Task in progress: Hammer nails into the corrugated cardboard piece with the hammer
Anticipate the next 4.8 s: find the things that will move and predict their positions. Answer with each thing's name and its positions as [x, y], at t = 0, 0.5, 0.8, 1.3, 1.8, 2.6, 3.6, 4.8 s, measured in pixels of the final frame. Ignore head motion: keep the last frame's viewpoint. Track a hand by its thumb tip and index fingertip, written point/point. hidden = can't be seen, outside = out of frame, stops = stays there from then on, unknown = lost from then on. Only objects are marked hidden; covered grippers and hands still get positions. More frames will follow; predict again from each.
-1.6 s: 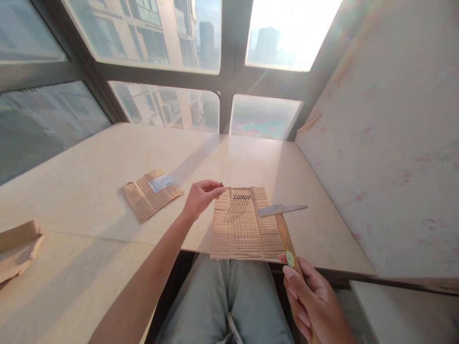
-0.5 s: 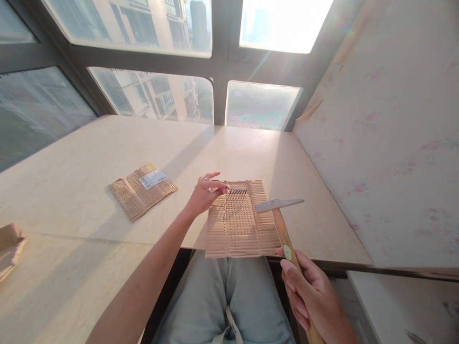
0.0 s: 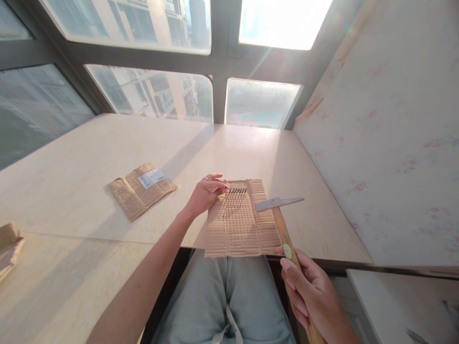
wooden-handled hammer: [283, 234] [285, 230] [281, 209] [276, 202] [278, 203] [280, 207] stops
small black nail: [228, 190] [228, 190] [228, 192] [230, 191] [228, 190] [226, 189] [208, 174] [215, 180]
left hand: [226, 189]/[229, 189] [225, 190]/[228, 191] [226, 192]/[228, 193] [227, 190]/[229, 193] [225, 188]/[227, 191] [223, 186]/[226, 190] [211, 178]/[206, 175] [219, 185]/[219, 186]
right hand: [282, 257]/[276, 250] [284, 255]/[277, 247] [280, 236]/[273, 226] [276, 227]/[269, 219] [278, 227]/[272, 220] [280, 232]/[274, 223] [279, 235]/[273, 226] [279, 234]/[274, 228]

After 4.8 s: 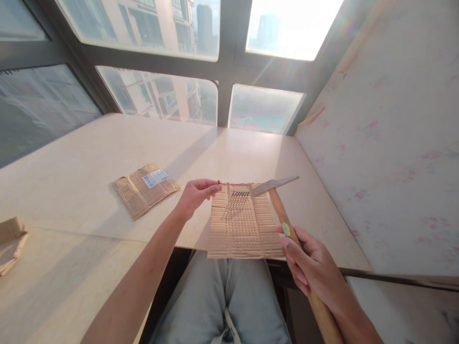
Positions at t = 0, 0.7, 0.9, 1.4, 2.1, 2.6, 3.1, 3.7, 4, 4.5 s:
wooden-handled hammer: [281, 214] [280, 214] [279, 212] [278, 213] [277, 210] [253, 201] [253, 200] [252, 201] [253, 198] [253, 202]
small black nail: [219, 183] [230, 190] [230, 191] stops
left hand: [223, 187]/[222, 188] [231, 191]/[231, 190] [231, 192]/[231, 191] [231, 193]/[233, 191] [232, 193]/[232, 191] [230, 194]/[232, 195] stops
right hand: [281, 237]/[275, 231] [279, 237]/[273, 233] [278, 235]/[274, 235] [277, 234]/[271, 230] [277, 232]/[271, 229] [259, 218]/[262, 228] stops

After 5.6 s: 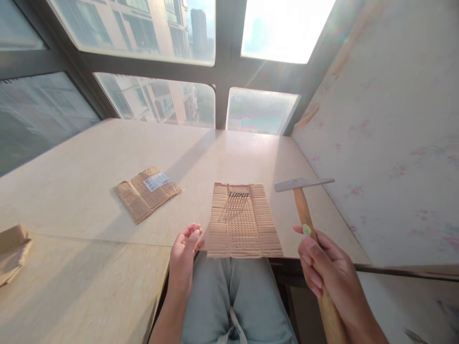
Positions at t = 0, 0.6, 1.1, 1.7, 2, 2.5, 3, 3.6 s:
wooden-handled hammer: [304, 215] [320, 268] [329, 283] [342, 255] [361, 255] [404, 264] [349, 267] [287, 215]
perforated corrugated cardboard piece: [242, 220] [242, 222] [242, 220] [247, 218] [272, 215] [321, 210] [339, 210] [339, 210]
small black nail: [230, 195] [230, 195] [229, 194] [237, 191] [258, 191] [303, 189] [318, 190] [318, 190]
left hand: [198, 229]/[196, 225] [197, 218]/[211, 214] [209, 209]/[223, 209] [215, 195]/[231, 199] [241, 194]/[253, 199] [289, 190]/[298, 196] [277, 194]/[285, 198] [247, 272]/[248, 272]
right hand: [304, 237]/[293, 230] [322, 295]/[314, 275] [331, 321]/[325, 293] [345, 274]/[341, 254] [364, 271]/[359, 253] [414, 292]/[402, 266] [363, 296]/[348, 261] [288, 226]/[288, 214]

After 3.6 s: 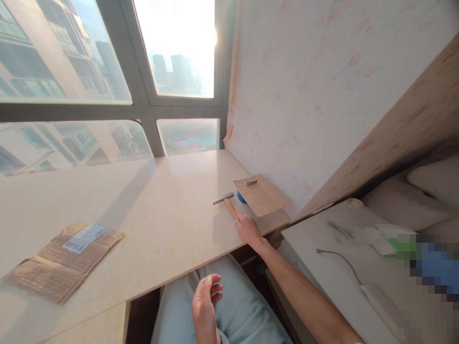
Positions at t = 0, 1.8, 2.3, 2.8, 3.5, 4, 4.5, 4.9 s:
left hand: [211, 277]/[214, 278] [209, 283]/[212, 287] unknown
right hand: [238, 221]/[236, 211] [242, 217]/[239, 208] [207, 287]/[197, 290] [209, 286]/[199, 292] [207, 287]/[197, 289] [281, 228]/[279, 225] [278, 196]/[282, 200] [275, 203]/[278, 208]

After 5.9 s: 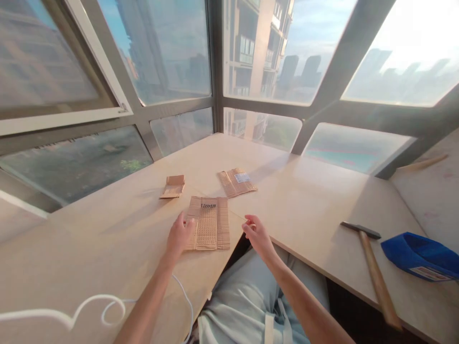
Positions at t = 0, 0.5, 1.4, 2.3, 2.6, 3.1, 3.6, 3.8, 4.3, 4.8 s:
left hand: [191, 220]/[188, 213] [200, 223]/[201, 214] [205, 221]/[204, 219] [213, 225]/[211, 216] [212, 225]/[211, 213] [212, 225]/[211, 214] [212, 225]/[211, 216] stops
right hand: [243, 224]/[244, 218] [204, 209]/[207, 204] [202, 213]/[205, 214] [205, 210]/[205, 213] [204, 196]/[208, 200] [208, 194]/[209, 198] [211, 212]/[212, 214] stops

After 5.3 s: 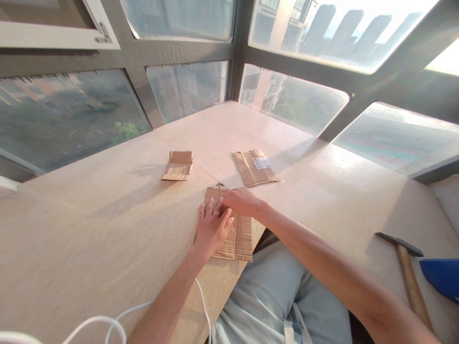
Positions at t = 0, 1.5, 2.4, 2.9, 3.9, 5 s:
small black nail: hidden [230, 192] [218, 187] stops
small black nail: hidden hidden hidden hidden [231, 181] [222, 187]
right hand: [227, 204]/[230, 209] [234, 192]/[234, 197] [231, 205]/[227, 203] [230, 204]/[230, 206] [232, 178]/[229, 184] [237, 208]/[237, 212]

